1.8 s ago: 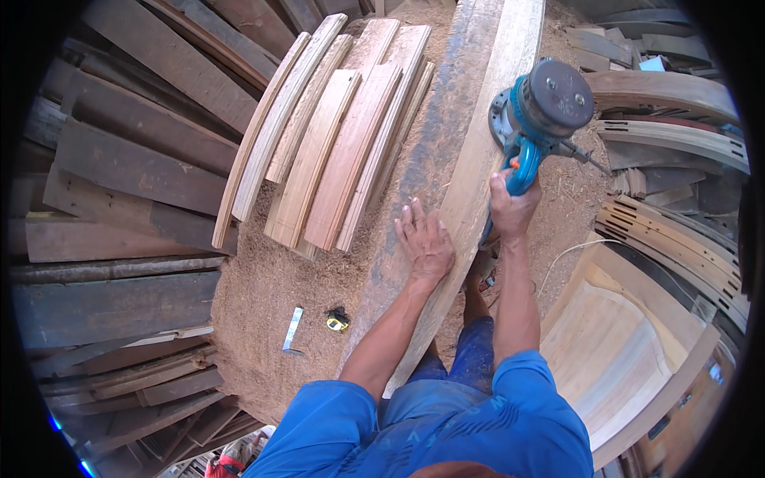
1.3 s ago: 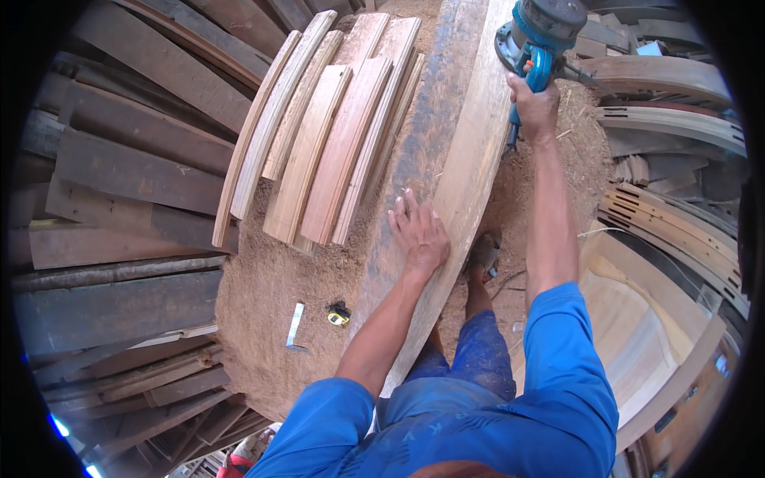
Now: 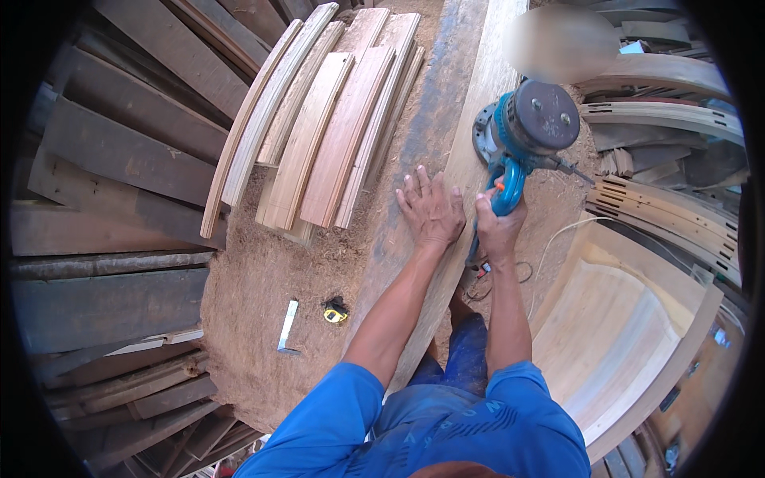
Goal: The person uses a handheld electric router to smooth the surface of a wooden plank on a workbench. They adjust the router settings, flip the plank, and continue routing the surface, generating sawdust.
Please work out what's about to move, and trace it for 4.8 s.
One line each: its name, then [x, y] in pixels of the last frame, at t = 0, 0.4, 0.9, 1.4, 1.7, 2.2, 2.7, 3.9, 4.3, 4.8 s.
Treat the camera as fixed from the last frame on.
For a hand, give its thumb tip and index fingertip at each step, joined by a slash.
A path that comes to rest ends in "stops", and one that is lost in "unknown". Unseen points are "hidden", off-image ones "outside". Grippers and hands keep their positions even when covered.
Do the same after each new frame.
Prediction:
teal electric router: [526, 129] [537, 36] [533, 40] [503, 211] [480, 262] [498, 214] [518, 147] [463, 299] [478, 266] [499, 202]
left hand: [453, 191]/[435, 173] [450, 196]/[430, 178] [447, 197]/[429, 177] [423, 244]/[411, 228] [412, 285]/[399, 270] [415, 288]/[400, 272] [414, 288]/[399, 272] [413, 288]/[385, 265] [420, 286]/[397, 265] [423, 289]/[401, 268]
right hand: [482, 195]/[496, 182] [510, 80]/[517, 69] [514, 65]/[521, 53] [463, 278]/[474, 267] [436, 320]/[448, 310] [447, 278]/[462, 266] [477, 203]/[490, 190] [420, 349]/[429, 344] [428, 322]/[441, 312] [452, 264]/[465, 254]

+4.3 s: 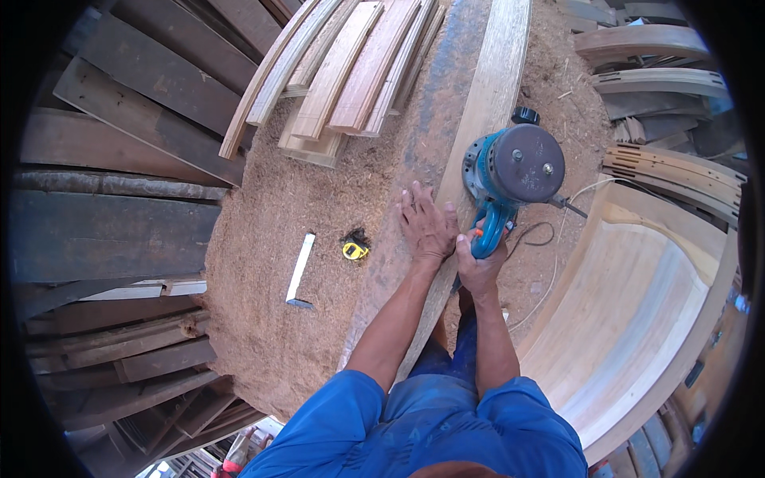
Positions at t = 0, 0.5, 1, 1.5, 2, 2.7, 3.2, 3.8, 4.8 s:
teal electric router: [513, 171] [527, 104] [538, 18] [535, 80] [475, 268] [493, 221] [506, 190] [527, 80] [451, 316]
left hand: [451, 206]/[426, 186] [454, 210]/[430, 190] [447, 216]/[426, 194] [444, 205]/[425, 191] [419, 266]/[405, 249] [423, 267]/[408, 252] [421, 269]/[406, 254] [417, 270]/[402, 255] [400, 301]/[391, 284]
right hand: [463, 237]/[477, 225] [487, 166]/[499, 158] [520, 36]/[526, 27] [504, 138]/[511, 126] [435, 322]/[446, 314] [442, 282]/[456, 270] [455, 253]/[470, 241] [495, 131]/[507, 116] [411, 359]/[422, 356]

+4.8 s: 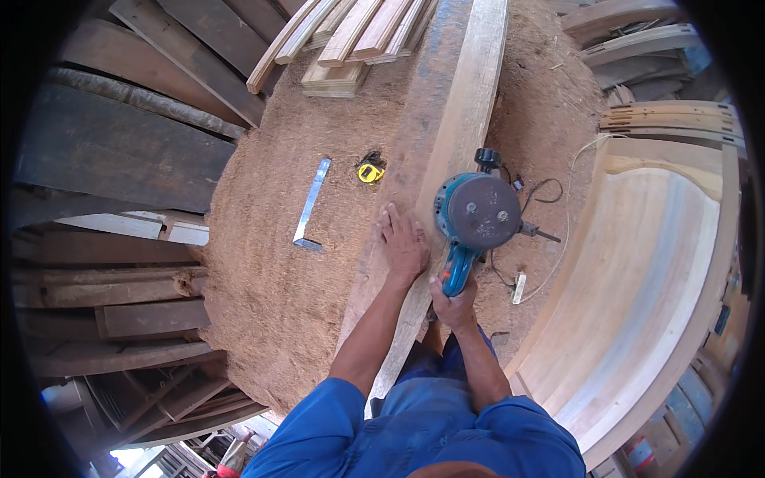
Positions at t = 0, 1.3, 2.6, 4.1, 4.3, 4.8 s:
teal electric router: [476, 216] [508, 44] [458, 266] [501, 88] [498, 122] [443, 303]
right hand: [435, 276]/[447, 270] [487, 86]/[493, 76] [415, 321]/[426, 314] [474, 131]/[484, 118] [469, 173]/[477, 163] [407, 355]/[418, 346]

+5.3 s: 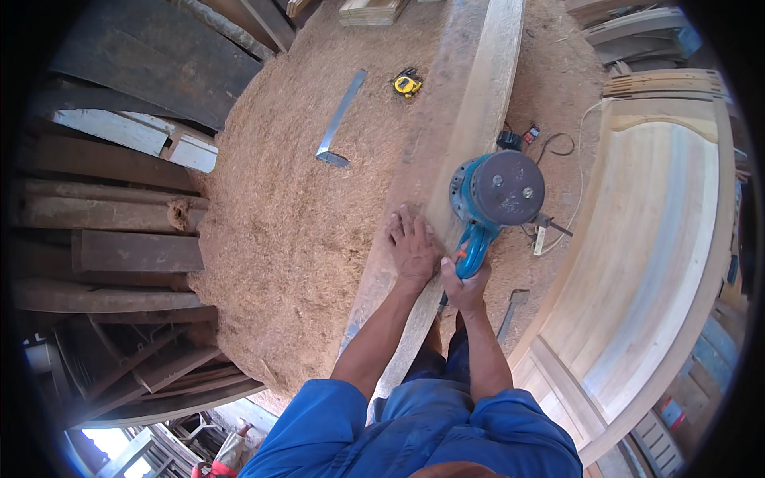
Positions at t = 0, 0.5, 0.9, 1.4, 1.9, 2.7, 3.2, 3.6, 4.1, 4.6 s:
teal electric router: [495, 196] [509, 148] [524, 75] [526, 61] [489, 223] [481, 234] [492, 200] [515, 108] [511, 111] [471, 265]
left hand: [429, 229]/[419, 215] [429, 230]/[418, 213] [430, 233]/[418, 212] [426, 232]/[412, 207] [419, 234]/[410, 218] [410, 274]/[401, 259] [411, 277]/[400, 261] [408, 276]/[399, 258] [409, 275]/[398, 256] [398, 297]/[390, 280]
right hand: [446, 260]/[461, 248] [464, 216]/[476, 204] [495, 124]/[504, 116] [501, 105]/[509, 92] [446, 291]/[454, 281] [428, 298]/[442, 287] [440, 269]/[455, 258] [480, 163]/[487, 156] [482, 146]/[493, 131] [429, 324]/[438, 313]

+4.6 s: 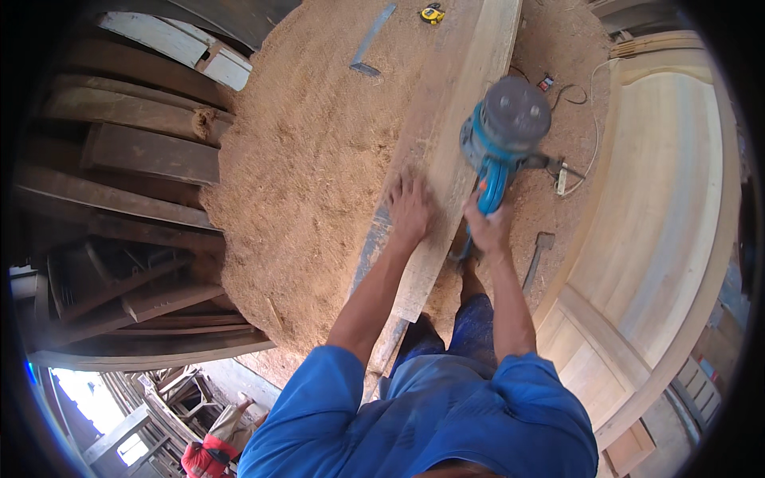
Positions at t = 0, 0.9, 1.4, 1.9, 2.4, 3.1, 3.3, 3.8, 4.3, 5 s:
teal electric router: [504, 129] [497, 138] [513, 72] [504, 100] [455, 256] [480, 191] [484, 175] [502, 90] [489, 148] [429, 310]
left hand: [429, 189]/[420, 174] [422, 225]/[411, 210] [421, 229]/[409, 212] [419, 221]/[407, 204] [408, 253]/[398, 238] [407, 258]/[399, 243] [407, 258]/[398, 242] [403, 258]/[395, 242] [405, 252]/[397, 239] [388, 284]/[389, 267]
right hand: [466, 200]/[475, 190] [449, 209]/[463, 194] [477, 130]/[487, 116] [469, 161]/[480, 140] [409, 314]/[424, 301] [426, 262]/[440, 248] [433, 245]/[447, 229] [465, 143]/[479, 123] [451, 205]/[465, 190] [388, 353]/[400, 348]

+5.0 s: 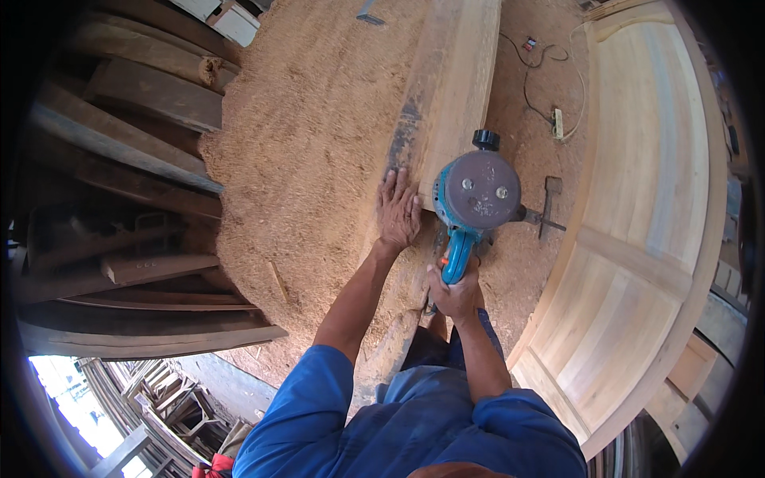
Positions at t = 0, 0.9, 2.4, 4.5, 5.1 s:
teal electric router: [475, 198] [494, 124] [467, 229] [496, 74] [475, 181]
left hand: [418, 197]/[415, 182] [419, 207]/[417, 185] [417, 212]/[418, 182] stops
right hand: [432, 267]/[446, 257] [453, 194]/[464, 187] [421, 290]/[432, 284] [468, 128]/[476, 114] [434, 253]/[444, 242]

